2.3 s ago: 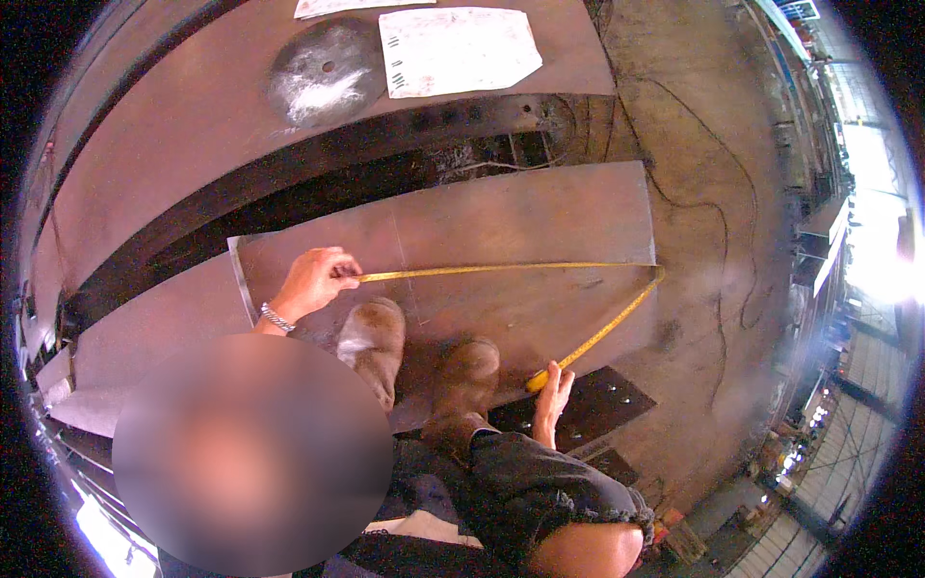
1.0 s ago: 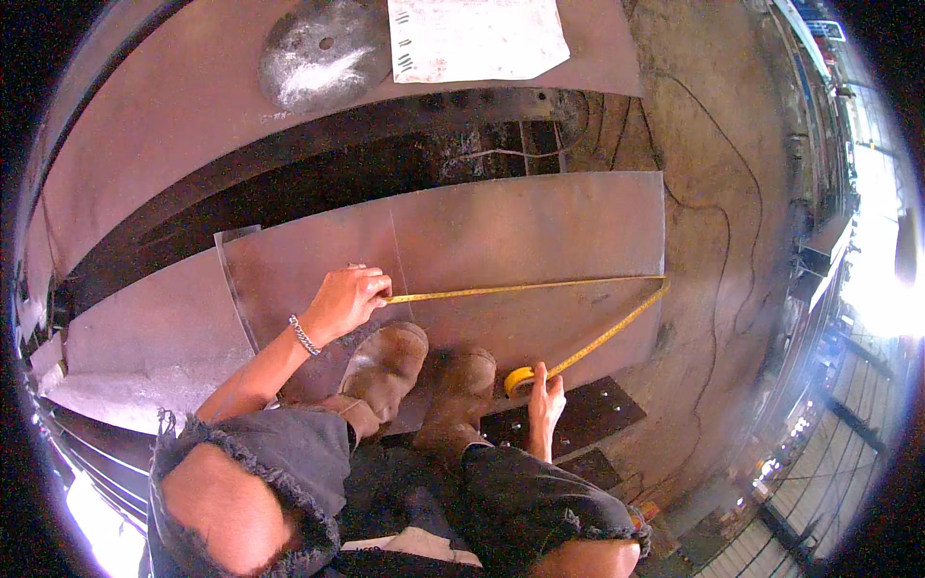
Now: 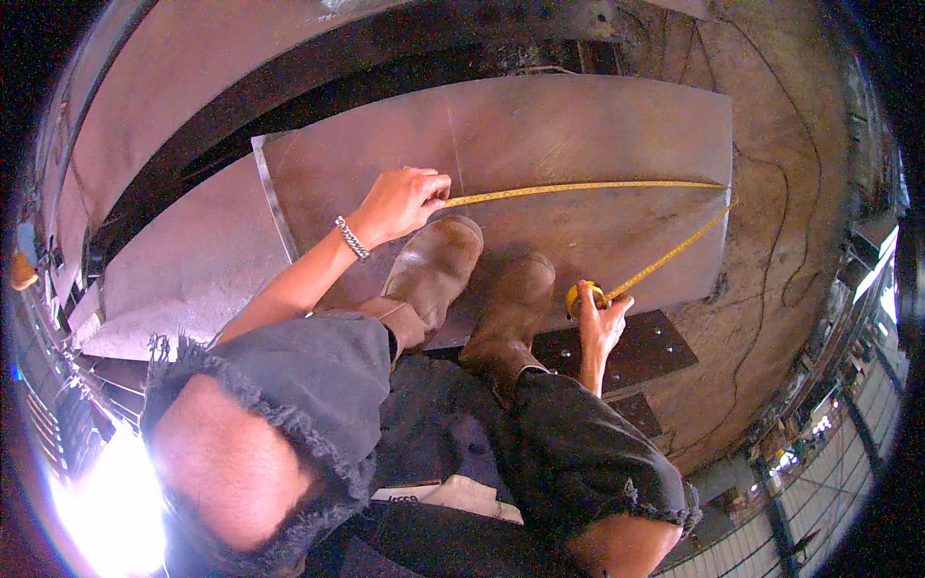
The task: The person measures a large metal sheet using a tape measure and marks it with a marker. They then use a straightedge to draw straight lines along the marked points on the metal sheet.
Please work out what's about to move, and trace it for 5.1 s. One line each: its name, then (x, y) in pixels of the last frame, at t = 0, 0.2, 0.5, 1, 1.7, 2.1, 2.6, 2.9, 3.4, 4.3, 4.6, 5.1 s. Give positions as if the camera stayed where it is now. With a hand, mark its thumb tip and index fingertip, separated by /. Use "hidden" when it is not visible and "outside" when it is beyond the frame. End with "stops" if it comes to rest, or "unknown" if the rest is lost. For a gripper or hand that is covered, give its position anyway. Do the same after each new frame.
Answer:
right hand: (580, 282)/(621, 295) (582, 284)/(621, 297) (583, 279)/(620, 291) (585, 279)/(611, 298) (573, 283)/(601, 304) (623, 260)/(643, 266) (637, 183)/(647, 170) (637, 179)/(646, 173) (632, 182)/(645, 171) (709, 205)/(722, 211) (685, 218)/(687, 219) (531, 220)/(535, 215)

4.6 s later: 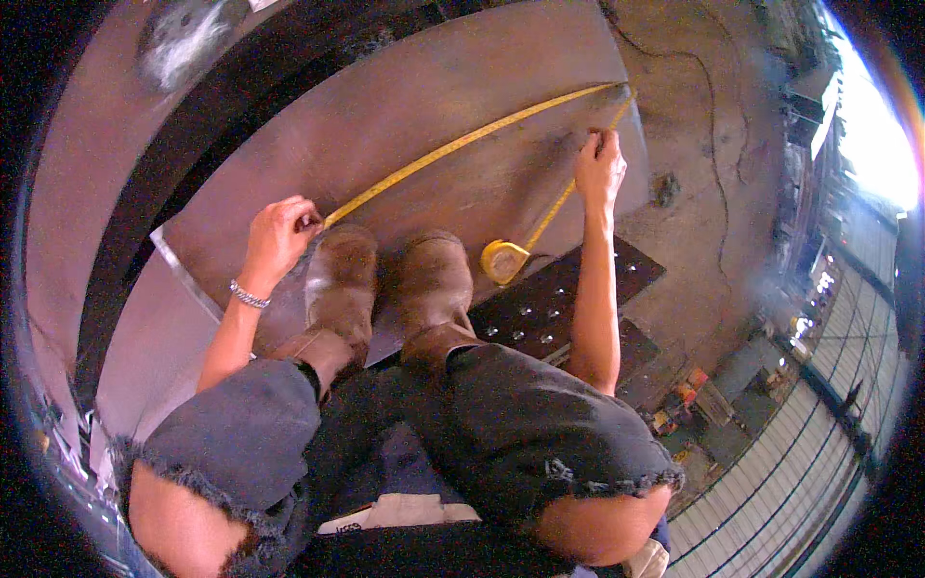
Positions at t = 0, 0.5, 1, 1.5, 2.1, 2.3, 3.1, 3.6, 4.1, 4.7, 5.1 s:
white chalk marker: hidden (420, 197) (421, 171) (423, 103) (433, 125) (472, 139) (576, 256) (415, 201) (415, 196) (398, 201) (402, 199)
right hand: (590, 132)/(593, 132) (418, 201)/(422, 194) (417, 169)/(422, 165) (423, 103)/(427, 111) (431, 127)/(437, 125) (468, 138)/(472, 138) (573, 259)/(577, 258) (416, 205)/(425, 200) (409, 203)/(422, 206) (398, 209)/(407, 204) (398, 201)/(405, 193)

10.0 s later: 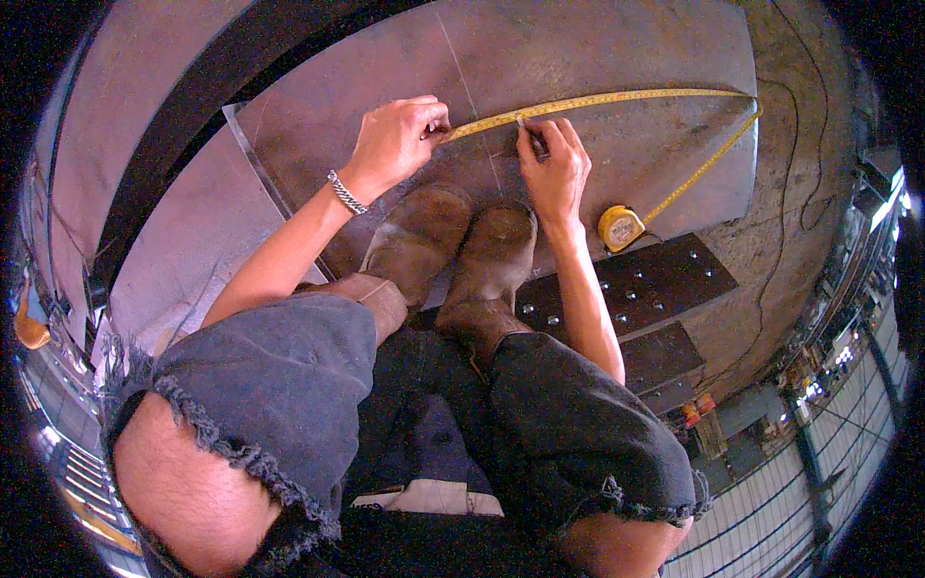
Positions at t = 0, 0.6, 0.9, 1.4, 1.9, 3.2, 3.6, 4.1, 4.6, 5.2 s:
white chalk marker: (526, 129) (601, 125) (596, 145) (591, 139) (575, 123) (561, 124) stops
right hand: (522, 132)/(532, 129) (599, 126)/(611, 123) (590, 135)/(597, 135) (585, 129)/(588, 126) (571, 121)/(575, 117) (559, 119)/(568, 123) (557, 118)/(564, 120) stops

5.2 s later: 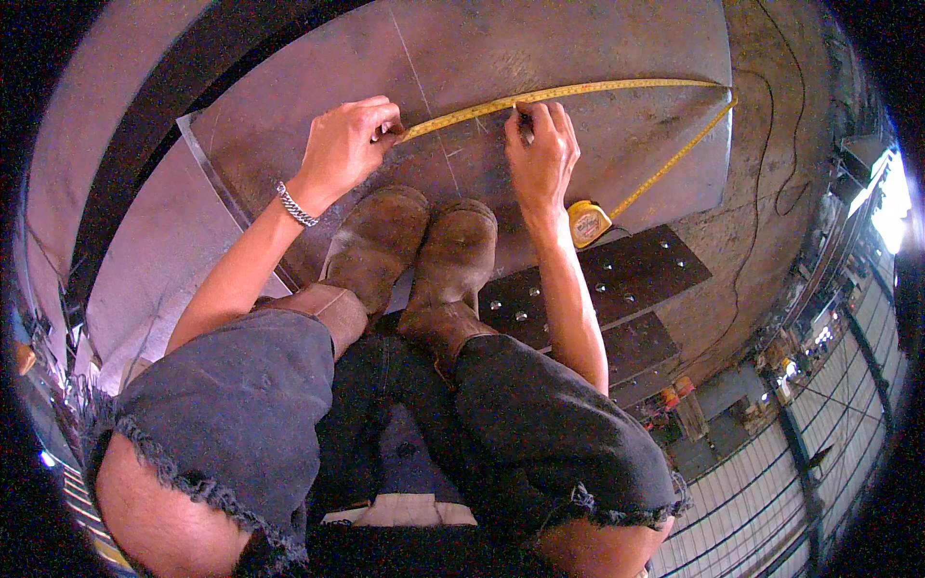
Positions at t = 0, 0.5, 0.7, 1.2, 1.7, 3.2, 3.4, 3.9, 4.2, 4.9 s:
white chalk marker: (520, 118) (534, 121) (528, 119) (517, 118) (578, 148) (571, 120) (571, 118) (574, 112) (570, 111) (567, 110)
right hand: (518, 114)/(526, 109) (533, 113)/(540, 110) (525, 113)/(532, 110) (526, 116)/(531, 109) (580, 147)/(589, 140) (571, 114)/(574, 117) (568, 111)/(571, 116) (565, 105)/(571, 103) stops

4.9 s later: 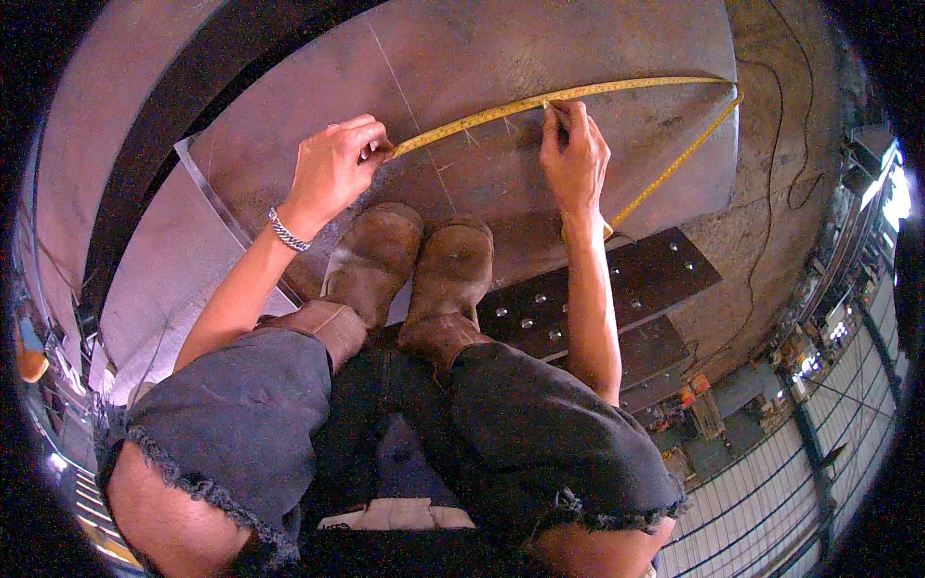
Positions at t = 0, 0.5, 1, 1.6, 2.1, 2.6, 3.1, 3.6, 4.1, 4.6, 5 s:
yellow tape measure: (596, 231) (583, 232) (598, 230) (599, 230) (603, 231) (598, 230) (599, 229) (586, 234) (579, 232) (574, 231) (572, 231)
white chalk marker: (556, 114) (556, 114) (554, 119) (553, 118) (551, 118) (551, 116) (549, 116) (618, 135) (592, 135) (584, 113) (581, 105)
right hand: (550, 110)/(559, 106) (556, 113)/(562, 109) (551, 115)/(560, 119) (549, 115)/(558, 116) (550, 118)/(558, 120) (549, 115)/(560, 120) (546, 116)/(557, 116) (621, 133)/(631, 135) (590, 128)/(601, 132) (584, 110)/(594, 114) (581, 104)/(589, 107)

